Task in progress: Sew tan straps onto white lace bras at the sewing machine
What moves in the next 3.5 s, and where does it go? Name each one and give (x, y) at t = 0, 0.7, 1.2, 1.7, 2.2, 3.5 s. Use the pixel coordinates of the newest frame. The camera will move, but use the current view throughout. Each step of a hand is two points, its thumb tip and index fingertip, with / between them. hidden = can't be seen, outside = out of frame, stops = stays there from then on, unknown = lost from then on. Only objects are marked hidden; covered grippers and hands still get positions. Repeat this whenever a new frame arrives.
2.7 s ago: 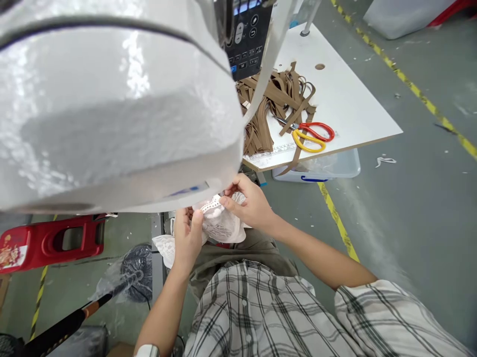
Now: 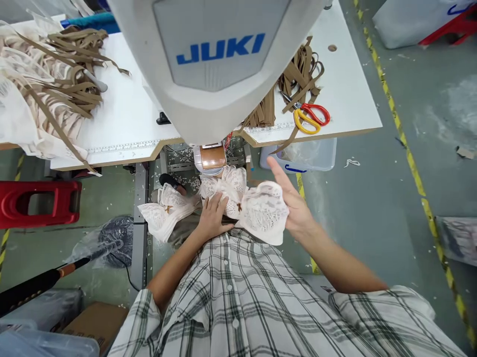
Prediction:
white lace bra: (255, 210) (226, 190) (221, 190) (247, 170) stops
white lace bra: (165, 212) (165, 212) (158, 216) (263, 210) (334, 183) (282, 179)
tan strap: hidden hidden hidden hidden (257, 95) (249, 156)
left hand: (237, 223)/(233, 202) (213, 209)/(208, 193) (153, 218)/(151, 225) (202, 199)/(200, 197) (245, 187)/(241, 197) (259, 184)/(264, 195)
right hand: (266, 185)/(265, 159) (236, 176)/(240, 161) (219, 204)/(212, 183) (210, 219)/(227, 214) (262, 101)/(256, 101) (260, 168)/(237, 184)

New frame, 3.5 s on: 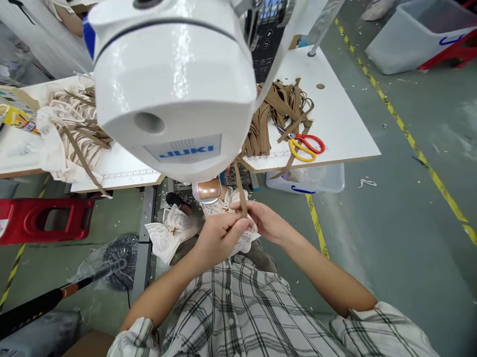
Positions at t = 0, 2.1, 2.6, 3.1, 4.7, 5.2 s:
white lace bra: (243, 235) (208, 216) (221, 207) (220, 203) (210, 203) (212, 204)
tan strap: (241, 191) hidden hidden (227, 177) hidden hidden
left hand: (248, 220)/(255, 229) (206, 193)/(213, 188) (207, 195)/(213, 191) (200, 195)/(206, 190) (195, 191)/(201, 188) (195, 192)/(202, 188)

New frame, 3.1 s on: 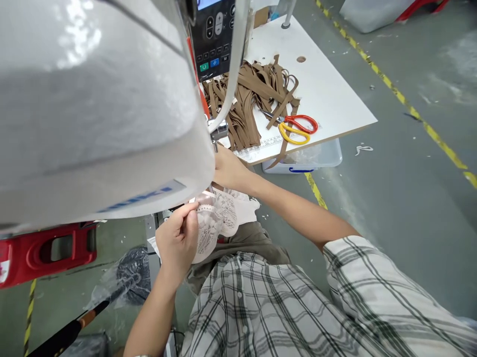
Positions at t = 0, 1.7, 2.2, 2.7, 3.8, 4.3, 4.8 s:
white lace bra: (212, 222) (205, 222) (208, 222) (211, 216) (206, 220) (205, 224) (197, 249)
tan strap: (217, 185) hidden hidden hidden hidden (208, 203) hidden
left hand: (191, 213)/(196, 205) (184, 208)/(192, 203) (184, 209)/(192, 203) (187, 207)/(192, 199) (179, 211)/(186, 204) (183, 217)/(182, 210) (178, 242)/(176, 256)

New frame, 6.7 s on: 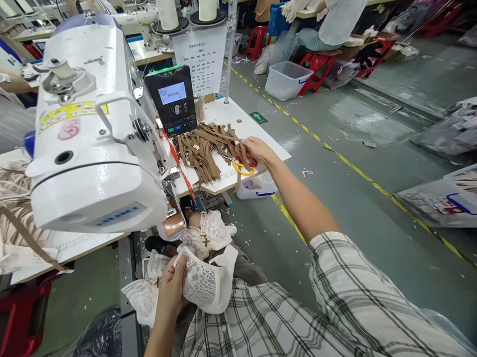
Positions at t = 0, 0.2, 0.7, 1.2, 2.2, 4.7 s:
white lace bra: (206, 282) (207, 283) (207, 279) (193, 296) (185, 274) (181, 254)
tan strap: (241, 152) (236, 153) (245, 157) (230, 181) (190, 243) hidden
left hand: (185, 256)/(191, 251) (187, 257)/(192, 253) (187, 254)/(190, 252) (192, 260)/(196, 267) (185, 263)/(188, 275) (169, 233)/(174, 229)
right hand: (239, 142)/(241, 147) (240, 148)/(243, 149) (251, 148)/(247, 149) (198, 264)/(197, 263) (184, 254)/(181, 259) unknown

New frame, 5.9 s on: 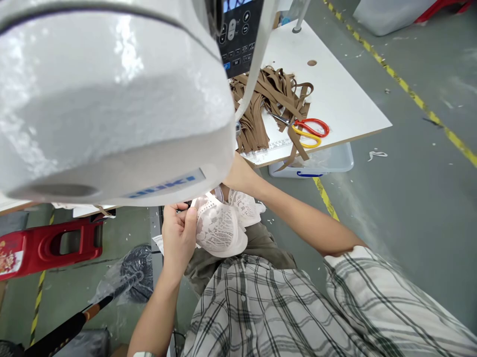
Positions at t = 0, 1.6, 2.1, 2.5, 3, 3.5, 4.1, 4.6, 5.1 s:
white lace bra: (218, 228) (231, 212) (233, 213) (233, 214) (221, 215) (219, 216) (218, 219) (256, 237) (265, 228)
tan strap: (225, 191) hidden hidden hidden hidden hidden (218, 179) (233, 203) (248, 252)
left hand: (193, 207)/(187, 210) (221, 217)/(213, 196) (221, 215)/(214, 195) (222, 216)/(214, 195) (210, 214)/(196, 197) (201, 210)/(191, 201) (194, 211)/(184, 201) (224, 219)/(234, 219) (206, 250)/(214, 280)

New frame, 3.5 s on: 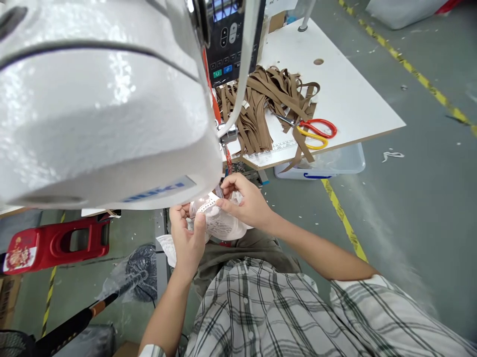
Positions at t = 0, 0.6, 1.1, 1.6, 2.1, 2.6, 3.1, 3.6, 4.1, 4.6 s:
white lace bra: (220, 218) (219, 221) (257, 240) (266, 232) (253, 239) (271, 275) (241, 220) (235, 222) (228, 221) (257, 207)
white lace bra: (166, 247) (166, 247) (166, 247) (166, 247) (166, 247) (166, 247) (166, 247) (166, 247) (162, 263) (313, 340)
tan strap: hidden (218, 182) (233, 206) (247, 256) (229, 253) (269, 232) (260, 187) hidden hidden hidden
left hand: (200, 212)/(192, 203) (193, 214)/(184, 203) (223, 222)/(234, 222) (204, 253)/(212, 282) (187, 252)/(204, 273) (262, 278)/(250, 245) (215, 237)/(214, 224) (226, 242)/(227, 231) (178, 256)/(180, 265) (241, 230)/(243, 230)
right hand: (215, 203)/(223, 190) (213, 202)/(222, 185) (249, 230)/(243, 232) (263, 229)/(270, 238) (248, 251)/(250, 251) (262, 251)/(255, 212) (256, 202)/(258, 192) (240, 245)/(230, 232) (210, 249)/(204, 227) (280, 283)/(297, 277)

